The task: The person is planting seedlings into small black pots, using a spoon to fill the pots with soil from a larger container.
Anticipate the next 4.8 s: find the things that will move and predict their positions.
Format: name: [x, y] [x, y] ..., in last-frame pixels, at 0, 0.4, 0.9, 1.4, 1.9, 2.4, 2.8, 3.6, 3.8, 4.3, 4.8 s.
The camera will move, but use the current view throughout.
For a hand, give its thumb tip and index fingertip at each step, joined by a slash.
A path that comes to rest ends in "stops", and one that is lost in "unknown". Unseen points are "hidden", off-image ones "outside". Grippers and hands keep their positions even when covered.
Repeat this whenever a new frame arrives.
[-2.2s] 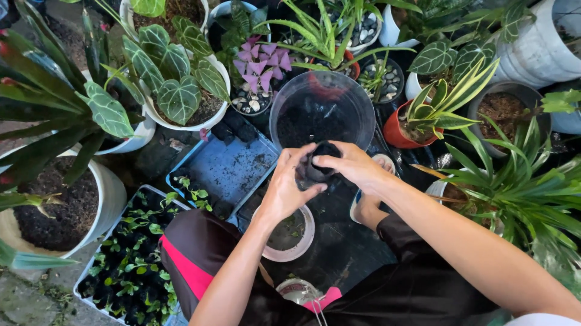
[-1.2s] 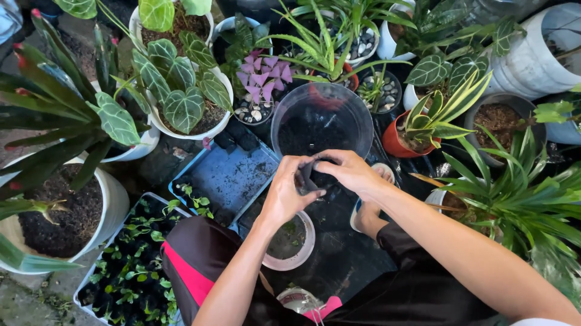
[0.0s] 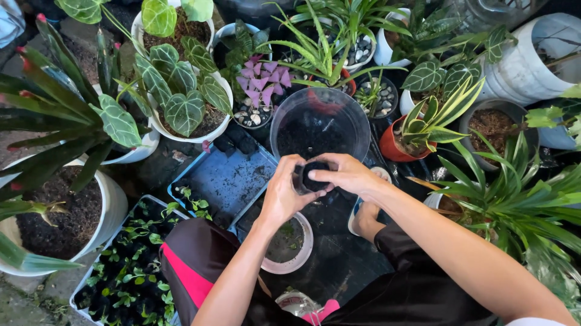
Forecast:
right hand: [307, 176]/[308, 164] [310, 179]/[310, 165] [314, 173]/[313, 162] [315, 187]/[314, 167] [312, 170]/[314, 161] [314, 191]/[315, 169] [312, 190]/[312, 171] [314, 172]/[312, 163] [309, 186]/[311, 164] [305, 182]/[312, 162] [313, 172]/[312, 164]

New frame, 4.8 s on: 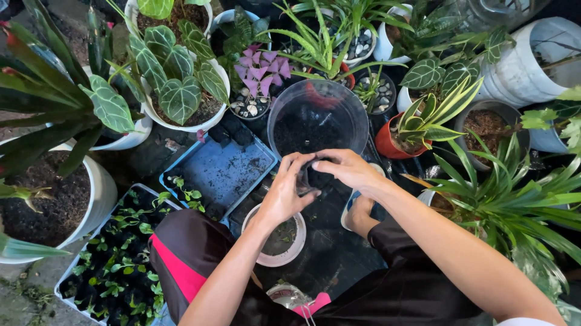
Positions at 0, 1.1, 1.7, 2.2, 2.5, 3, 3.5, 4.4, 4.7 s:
small black pot: [315, 177] [297, 164] [279, 149] [279, 150] [281, 147] [298, 151] [301, 158] [298, 155] [306, 162]
metal spoon: hidden hidden hidden hidden [310, 137] [369, 114] [333, 149] hidden hidden
left hand: [317, 194]/[313, 156] [307, 184]/[293, 150] [291, 162]/[276, 130] [291, 164]/[277, 131] [294, 161]/[277, 129] [308, 171]/[294, 135] [311, 182]/[299, 144] [313, 176]/[297, 140] [322, 182]/[309, 145]
right hand: [313, 166]/[312, 158] [328, 146]/[328, 136] [308, 145]/[310, 146] [302, 135]/[304, 141] [318, 122]/[316, 129] [399, 100]/[384, 104] [358, 163]/[349, 158] [318, 157]/[323, 158] [318, 159]/[316, 144]

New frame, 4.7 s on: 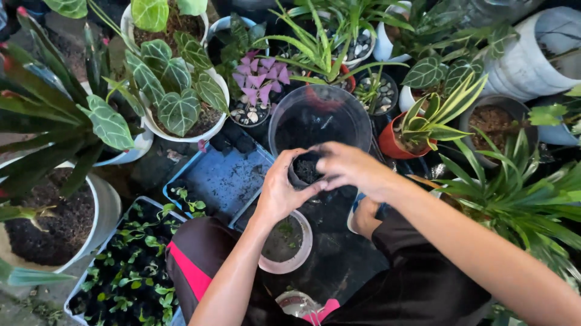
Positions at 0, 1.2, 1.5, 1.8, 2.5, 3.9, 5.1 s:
right hand: [317, 166]/[315, 150] [308, 183]/[305, 153] [304, 171]/[304, 156] [304, 167]/[306, 156] [306, 155]/[312, 149] [309, 152]/[307, 148] [306, 175]/[306, 158]

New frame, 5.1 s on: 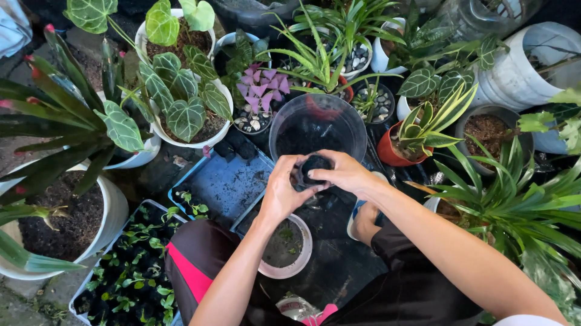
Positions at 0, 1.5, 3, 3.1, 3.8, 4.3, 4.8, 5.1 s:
small black pot: [311, 172] [315, 177] [283, 156] [285, 157] [293, 157] [295, 164] [296, 181] [287, 167]
large clear plastic soil container: [318, 138] [318, 138] [318, 138] [318, 138] [319, 141] [317, 144] [316, 153] [309, 133]
left hand: [320, 189]/[307, 158] [321, 196]/[315, 160] [296, 170]/[279, 138] [299, 170]/[281, 137] [299, 175]/[287, 144] [301, 181]/[289, 152] [309, 194]/[292, 165] [300, 181]/[283, 152]
right hand: [308, 175]/[308, 159] [312, 171]/[311, 168] [324, 180]/[322, 172] [320, 180]/[323, 169] [340, 144]/[345, 143] [348, 141]/[353, 139] [340, 142]/[347, 144] [320, 139]/[326, 140]

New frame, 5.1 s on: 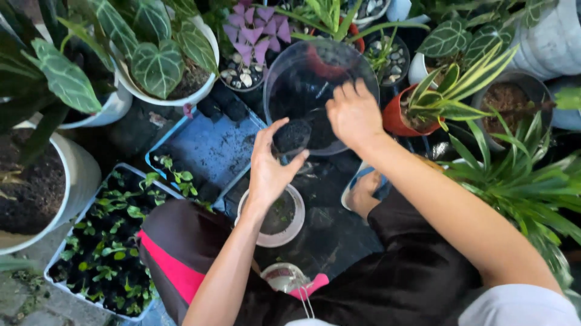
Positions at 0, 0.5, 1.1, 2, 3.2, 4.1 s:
small black pot: [291, 138] [291, 127] [297, 134] [306, 131] [313, 136] [315, 137]
metal spoon: [344, 109] [348, 106] [354, 101] [334, 98] hidden hidden
left hand: [306, 155]/[287, 119] [305, 144]/[285, 106] [314, 152]/[293, 116] [321, 154]/[306, 117] [323, 155]/[315, 114] [323, 151]/[314, 110]
right hand: [331, 104]/[337, 105] [332, 134]/[334, 137] [366, 104]/[367, 104] [362, 107]/[356, 102] [315, 135]/[314, 111] [315, 123]/[315, 117]

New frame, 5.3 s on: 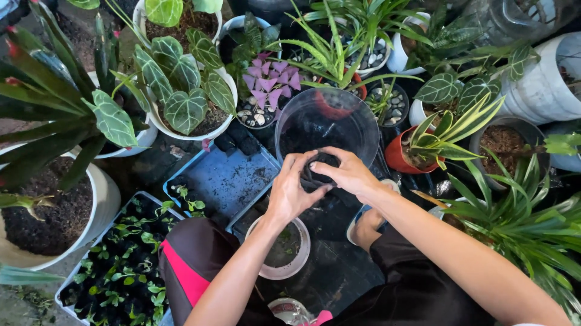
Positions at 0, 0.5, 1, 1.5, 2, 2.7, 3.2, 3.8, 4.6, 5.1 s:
right hand: [309, 166]/[313, 156] [314, 157]/[316, 151] [324, 152]/[316, 145] [321, 152]/[314, 144] [309, 156]/[310, 148] [308, 171]/[311, 151] [311, 172]/[311, 150] [306, 162]/[310, 153] [310, 160]/[309, 153] [309, 167]/[312, 157]

